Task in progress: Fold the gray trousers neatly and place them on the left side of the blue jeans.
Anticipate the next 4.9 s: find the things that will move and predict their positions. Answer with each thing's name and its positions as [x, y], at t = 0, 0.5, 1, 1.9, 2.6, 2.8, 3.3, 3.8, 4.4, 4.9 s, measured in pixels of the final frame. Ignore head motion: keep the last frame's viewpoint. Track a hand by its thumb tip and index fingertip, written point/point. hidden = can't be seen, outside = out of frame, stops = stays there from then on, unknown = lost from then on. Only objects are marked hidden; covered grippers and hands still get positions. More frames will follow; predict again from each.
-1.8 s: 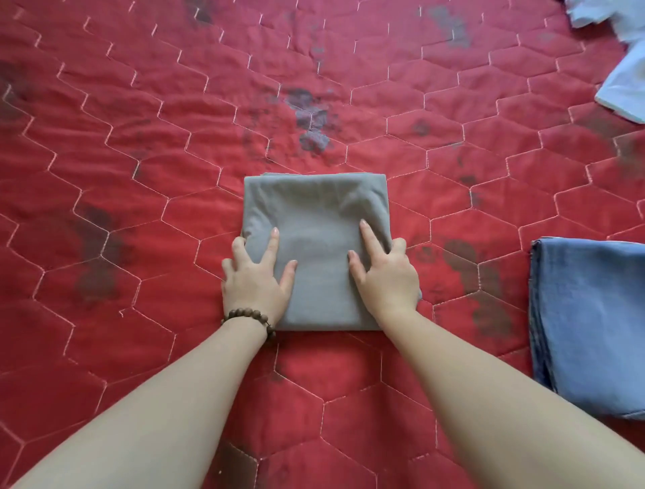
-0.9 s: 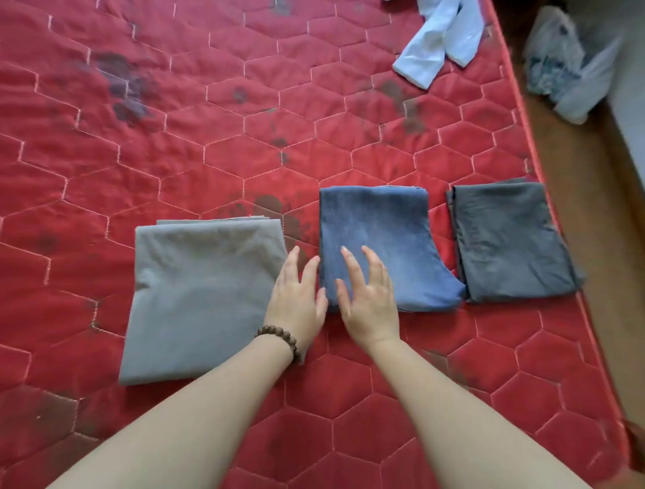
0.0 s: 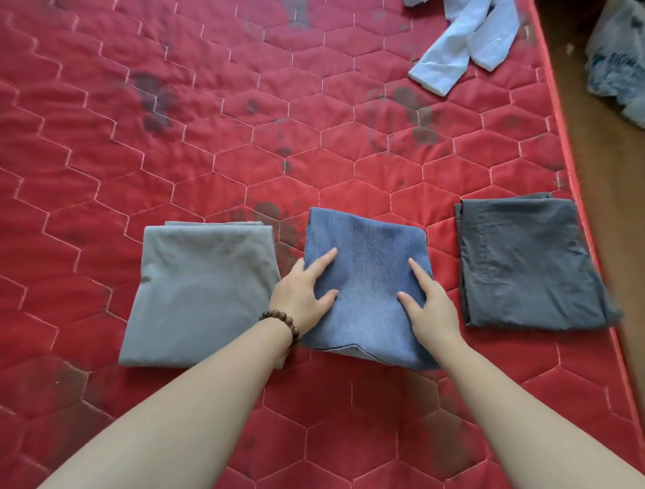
folded blue jeans: [367, 287] [230, 280] [224, 294] [205, 300] [205, 300] [205, 300] [205, 300] hidden hidden hidden
dark gray folded trousers: [529, 262] [529, 262] [529, 262] [529, 262] [503, 287] [465, 285] [225, 296] [195, 308] [202, 300] [202, 300]
left hand: [336, 290]/[334, 246] [171, 299]/[155, 246] [157, 309]/[149, 270] [471, 283]/[463, 247] [468, 277]/[471, 249] [424, 275]/[428, 240] [164, 297]/[158, 248] [140, 304]/[133, 260] [199, 290]/[191, 250] [198, 285]/[190, 244]
right hand: [400, 293]/[411, 259] [260, 287]/[262, 254] [244, 317]/[243, 276] [541, 283]/[567, 253] [531, 277]/[530, 253] [502, 276]/[499, 250] [266, 286]/[260, 250] [238, 295]/[246, 255] [220, 289]/[231, 250] [223, 282]/[229, 244]

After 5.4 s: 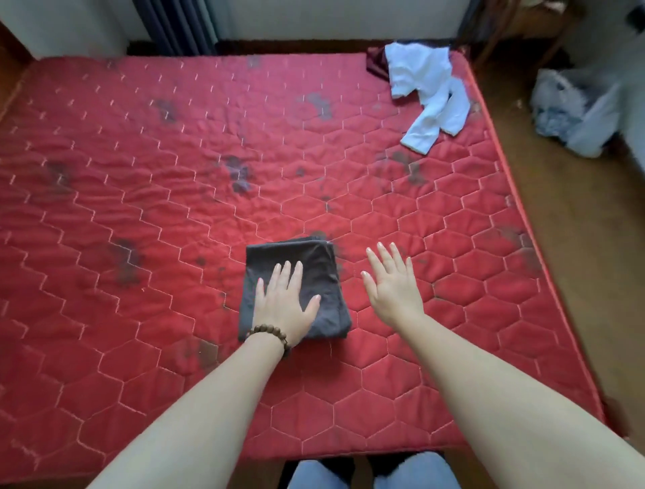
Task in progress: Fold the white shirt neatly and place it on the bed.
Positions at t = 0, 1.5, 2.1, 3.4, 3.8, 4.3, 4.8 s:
left hand: [316, 292]/[296, 259] outside outside [562, 3]/[534, 5] [498, 7]/[475, 15] [452, 45]/[436, 57] [409, 86]/[389, 92]
right hand: [365, 270]/[370, 247] outside outside outside outside [444, 28]/[429, 32] [407, 84]/[390, 80]

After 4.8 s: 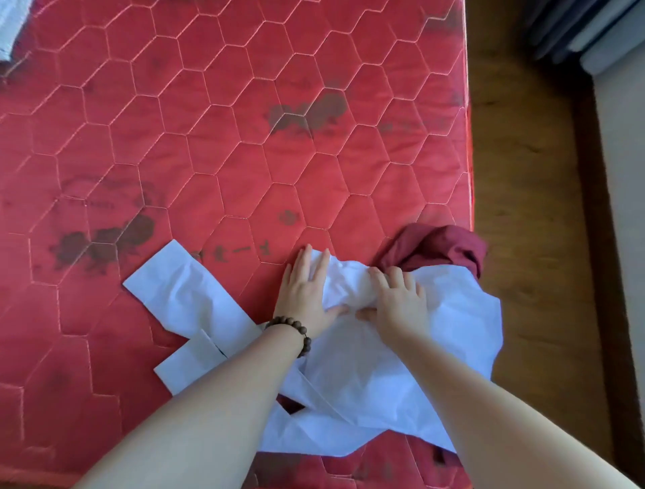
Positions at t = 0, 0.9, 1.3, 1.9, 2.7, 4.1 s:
white shirt: [363, 363] outside hidden hidden hidden hidden
right hand: [360, 308]/[373, 267] outside unknown

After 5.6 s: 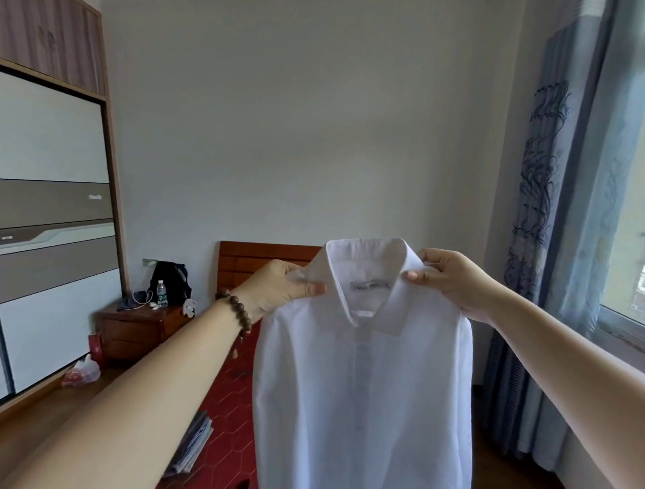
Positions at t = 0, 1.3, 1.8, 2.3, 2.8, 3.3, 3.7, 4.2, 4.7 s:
white shirt: [363, 383] [356, 370] [371, 386] [404, 398] [397, 412] [369, 424] [382, 423] [413, 423] [411, 407]
left hand: [329, 292]/[323, 288] [373, 284]/[371, 287] [367, 283]/[356, 273] [374, 324]/[363, 331] [389, 301]/[376, 314] [369, 313]/[353, 327] [362, 317]/[348, 333] [391, 385]/[366, 387] [371, 331]/[363, 344]
right hand: [401, 277]/[400, 275] [384, 254]/[366, 271] [384, 274]/[379, 270] [416, 269]/[413, 267] [465, 310]/[442, 289] [415, 339]/[412, 333] [418, 307]/[394, 279] [415, 274]/[407, 272] [443, 259]/[434, 257]

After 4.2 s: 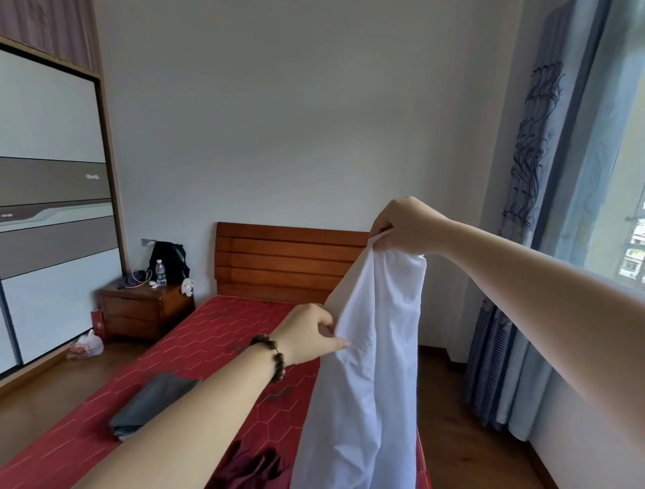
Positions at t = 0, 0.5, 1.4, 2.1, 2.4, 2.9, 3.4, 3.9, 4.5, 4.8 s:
white shirt: [368, 373] [363, 364] [372, 370] [379, 390] [365, 404] [333, 404] [347, 430] [343, 323] outside outside
left hand: [351, 342]/[330, 345] [335, 295]/[327, 306] [326, 293]/[315, 309] [380, 380]/[371, 394] [327, 353]/[296, 376] [284, 323]/[253, 339] [286, 359]/[282, 359] [307, 282]/[304, 283] outside outside
right hand: [377, 244]/[371, 242] [405, 231]/[397, 230] [422, 235]/[415, 235] [407, 244]/[398, 242] [415, 259]/[408, 254] [405, 279]/[403, 276] [390, 312]/[388, 310] [406, 258]/[399, 256] outside outside

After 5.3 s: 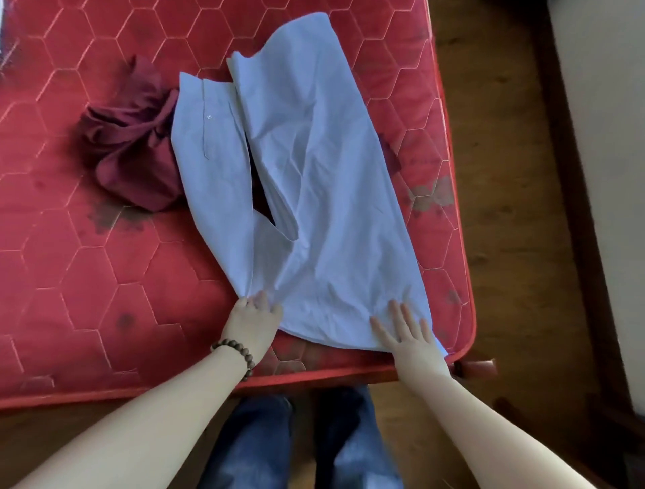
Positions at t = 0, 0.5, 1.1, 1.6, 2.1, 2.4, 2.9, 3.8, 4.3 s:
left hand: [261, 314]/[272, 300] [342, 262]/[345, 235] [309, 163]/[295, 136] [287, 110]/[273, 79] [287, 112]/[272, 82] [287, 111]/[272, 83] [318, 172]/[315, 141] [349, 189]/[346, 164] [226, 189]/[199, 154]
right hand: [410, 351]/[377, 307] [360, 269]/[355, 238] [324, 165]/[324, 140] [313, 110]/[322, 84] [286, 62]/[294, 39] [286, 69]/[294, 44] [320, 180]/[327, 152] [329, 241]/[340, 203] [237, 190]/[239, 165]

